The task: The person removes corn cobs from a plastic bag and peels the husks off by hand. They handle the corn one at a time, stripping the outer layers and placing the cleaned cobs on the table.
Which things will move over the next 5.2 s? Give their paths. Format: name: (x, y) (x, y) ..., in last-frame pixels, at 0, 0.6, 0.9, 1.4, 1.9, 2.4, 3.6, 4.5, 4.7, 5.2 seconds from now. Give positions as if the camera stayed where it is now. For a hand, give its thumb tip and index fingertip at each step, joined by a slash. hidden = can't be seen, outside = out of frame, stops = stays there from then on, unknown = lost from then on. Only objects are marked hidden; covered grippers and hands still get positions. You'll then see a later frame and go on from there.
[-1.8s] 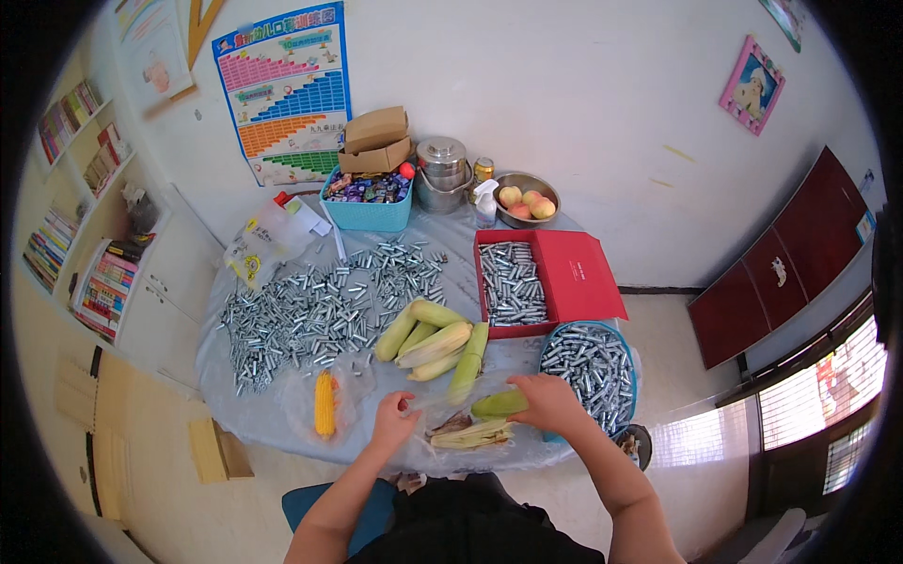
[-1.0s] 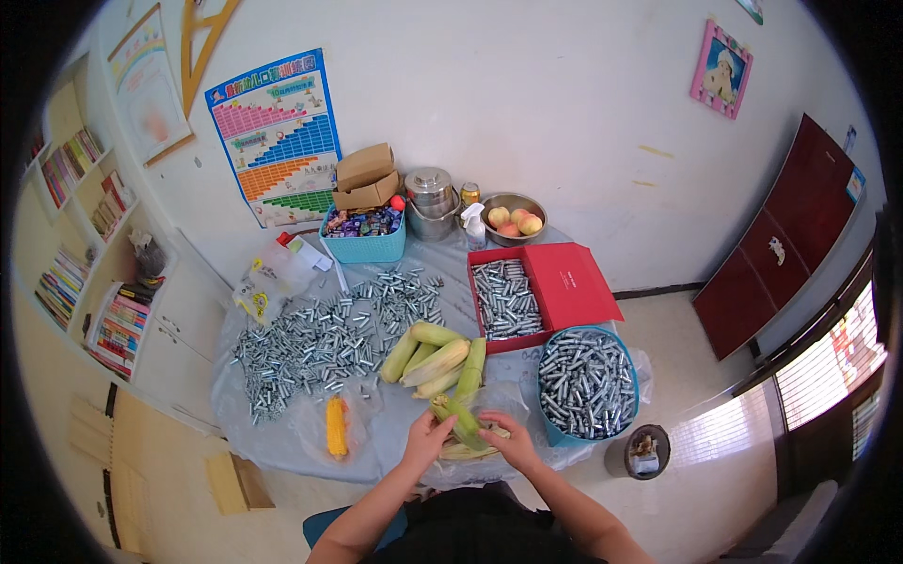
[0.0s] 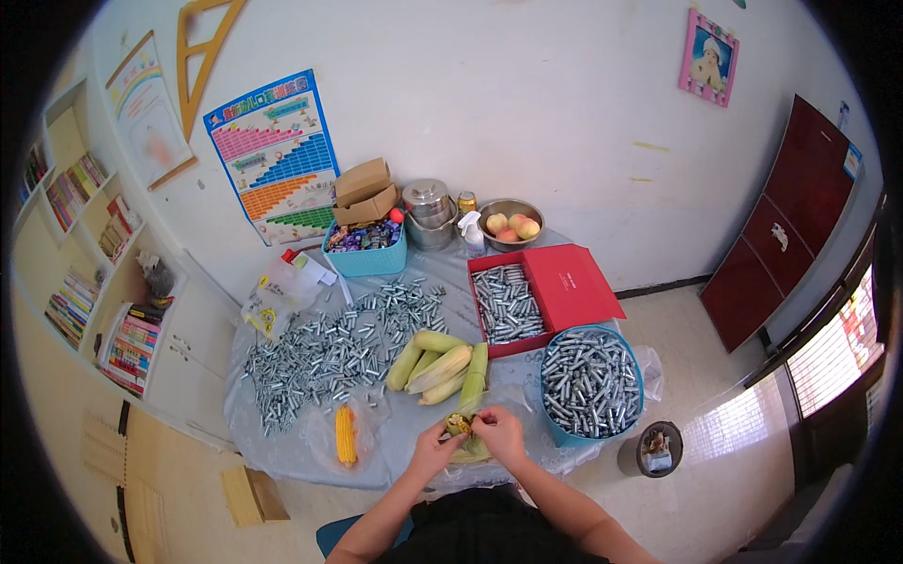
ear of corn: (459, 427) (455, 423) (451, 420) (444, 409) (425, 395) (424, 399) (463, 403) (469, 398) (469, 405) (470, 408)
left hand: (464, 439)/(461, 421) (455, 430)/(453, 417) (445, 426)/(443, 414) (437, 401)/(437, 391) (409, 368)/(410, 367) (395, 377)/(399, 371) (442, 398)/(444, 389) (454, 394)/(455, 385) (457, 401)/(457, 391) (460, 407)/(458, 394)
right hand: (477, 420)/(479, 418) (496, 415)/(497, 420) (498, 411)/(497, 415) (460, 408)/(460, 418) (468, 421)/(473, 423) (508, 413)/(513, 421) (473, 429)/(471, 404) (478, 421)/(474, 401) (477, 402)/(474, 383) (477, 392)/(473, 386)

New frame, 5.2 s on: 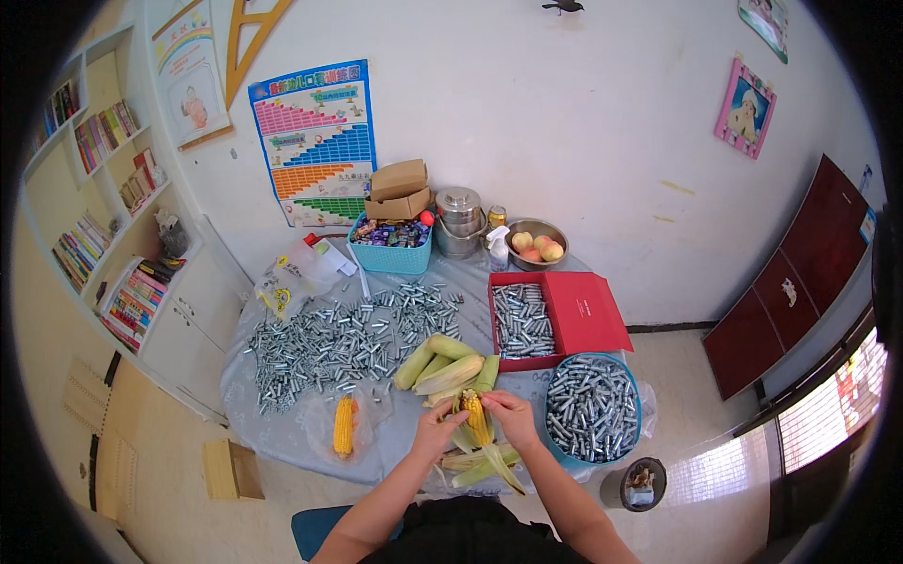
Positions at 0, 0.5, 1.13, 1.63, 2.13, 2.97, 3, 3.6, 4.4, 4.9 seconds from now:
ear of corn: (476, 416) (477, 414) (477, 412) (473, 411) (475, 407) (428, 392) (429, 392) (465, 413) (453, 409) (445, 406)
green corn husk: hidden hidden hidden hidden hidden (498, 418) (498, 418) (485, 448) (486, 449) (493, 443)
left hand: (467, 414)/(466, 401) (464, 405)/(469, 398) (461, 402)/(464, 393) (465, 392)/(469, 390) (486, 418)/(469, 397) (392, 376)/(403, 371) (393, 377)/(404, 372) (463, 411)/(461, 394) (434, 398)/(441, 389) (420, 391)/(425, 384)
right hand: (484, 401)/(481, 395) (487, 394)/(484, 387) (489, 395)/(488, 392) (488, 387)/(486, 383) (501, 395)/(501, 393) (527, 423)/(524, 417) (527, 423)/(524, 417) (472, 404)/(473, 385) (499, 411)/(499, 410) (517, 425)/(519, 419)

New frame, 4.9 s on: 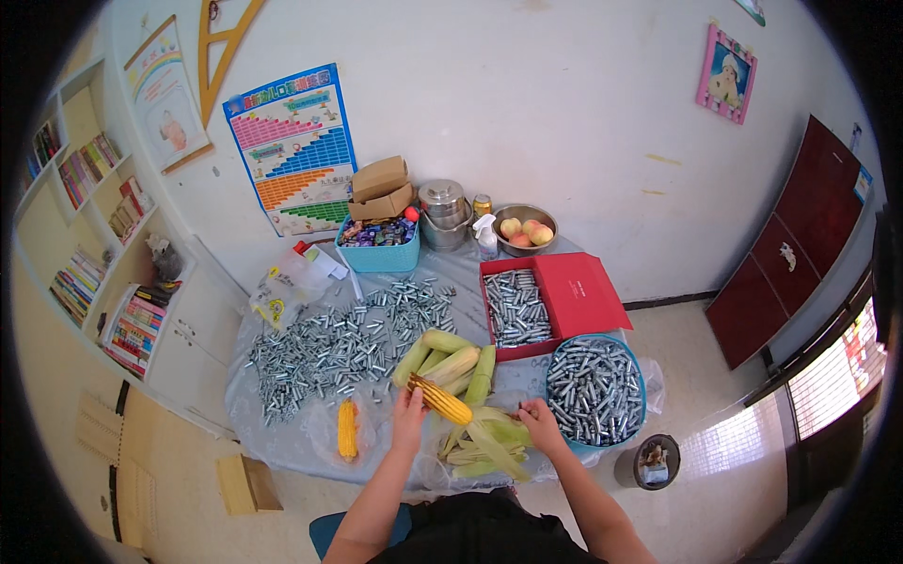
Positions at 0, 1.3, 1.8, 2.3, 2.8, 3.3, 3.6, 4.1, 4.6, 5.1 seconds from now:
ear of corn: (443, 402) (431, 396) (431, 393) (431, 387) (445, 398) (441, 409) (435, 418) (445, 414) (418, 403) (427, 430)
green corn husk: (494, 434) (515, 428) (515, 413) (518, 406) (523, 418) (519, 437) (516, 419) (507, 419) (503, 423) (493, 441)
left hand: (416, 389)/(421, 381) (450, 392)/(451, 392) (451, 391)/(453, 392) (445, 380)/(449, 382) (465, 406)/(445, 386) (464, 419)/(465, 409) (463, 419)/(456, 412) (470, 414)/(455, 408) (436, 401)/(426, 390) (440, 445)/(427, 430)
right hand: (519, 414)/(520, 408) (469, 421)/(473, 414) (472, 422)/(475, 415) (475, 417)/(479, 408) (473, 425)/(493, 414) (478, 431)/(482, 422) (478, 410)/(478, 409) (476, 398)/(477, 398) (507, 375)/(502, 376) (474, 445)/(466, 427)

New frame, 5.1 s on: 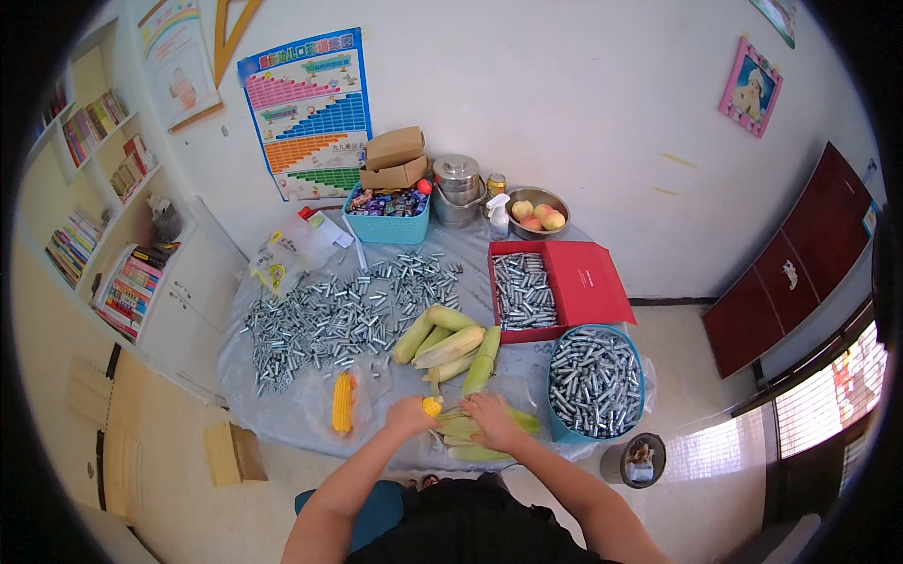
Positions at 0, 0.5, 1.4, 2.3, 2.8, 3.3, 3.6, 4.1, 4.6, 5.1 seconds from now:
ear of corn: (426, 409) (428, 412) (412, 365) (438, 387) (435, 396) (433, 399) (440, 407) (446, 416) (438, 405) (431, 403)
left hand: (438, 425)/(426, 409) (434, 418)/(427, 407) (429, 373)/(417, 359) (421, 368)/(422, 365) (432, 375)/(415, 377) (429, 377)/(414, 384) (435, 379)/(423, 384) (448, 383)/(448, 386) (425, 372)/(434, 379) (419, 372)/(416, 380)
right hand: (473, 427)/(466, 408) (486, 438)/(470, 429) (483, 425)/(482, 399) (459, 421)/(467, 395) (465, 420)/(471, 414) (463, 422)/(476, 420) (457, 434)/(472, 433) (495, 375)/(491, 390) (478, 408)/(476, 419) (456, 431)/(464, 428)

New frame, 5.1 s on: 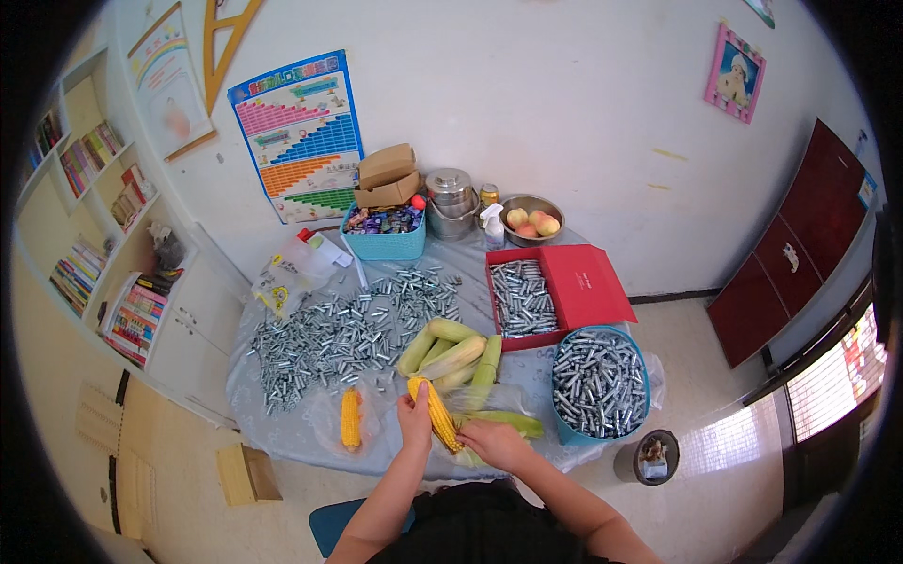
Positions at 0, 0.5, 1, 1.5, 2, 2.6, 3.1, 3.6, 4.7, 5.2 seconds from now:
ear of corn: (435, 413) (440, 417) (430, 409) (439, 415) (438, 420) (442, 419) (445, 424) (455, 428) (468, 418) (466, 411)
left hand: (422, 384)/(420, 392) (424, 383)/(442, 392) (412, 383)/(413, 390) (425, 386)/(428, 391) (419, 387)/(447, 395) (420, 388)/(447, 395) (431, 390)/(459, 399) (446, 394)/(465, 402) (454, 395)/(455, 388) (442, 391)/(447, 388)
right hand: (460, 440)/(469, 436) (517, 381)/(518, 382) (461, 441)/(468, 435) (467, 443)/(468, 436) (519, 395)/(515, 395) (469, 437)/(471, 431) (525, 387)/(519, 393) (481, 407)/(489, 405) (473, 415)/(484, 404) (517, 394)/(516, 389)

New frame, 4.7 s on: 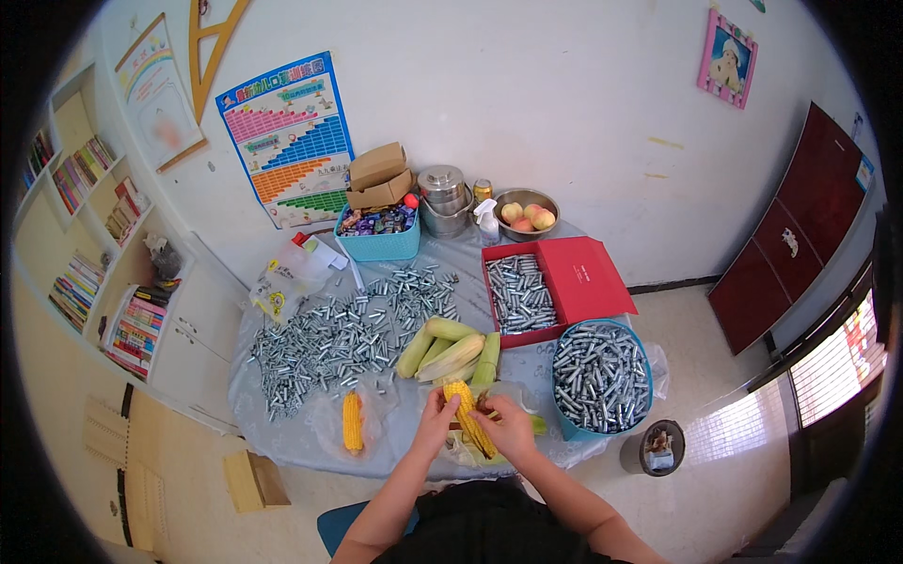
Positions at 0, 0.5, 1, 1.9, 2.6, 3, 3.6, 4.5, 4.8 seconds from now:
ear of corn: (468, 419) (466, 412) (455, 406) (454, 415) (446, 408) (448, 409) (415, 402) (462, 405) (457, 403)
left hand: (453, 396)/(455, 389) (441, 392)/(446, 389) (425, 388)/(433, 392) (437, 395)/(435, 401) (418, 388)/(428, 401) (425, 392)/(429, 402) (391, 390)/(399, 400) (436, 406)/(437, 411) (428, 408)/(436, 414)
right hand: (473, 415)/(484, 404) (517, 393)/(516, 387) (493, 426)/(499, 408) (522, 370)/(519, 367) (496, 419)/(499, 411) (491, 416)/(496, 410) (506, 433)/(508, 425) (487, 402)/(483, 411) (533, 379)/(523, 386)

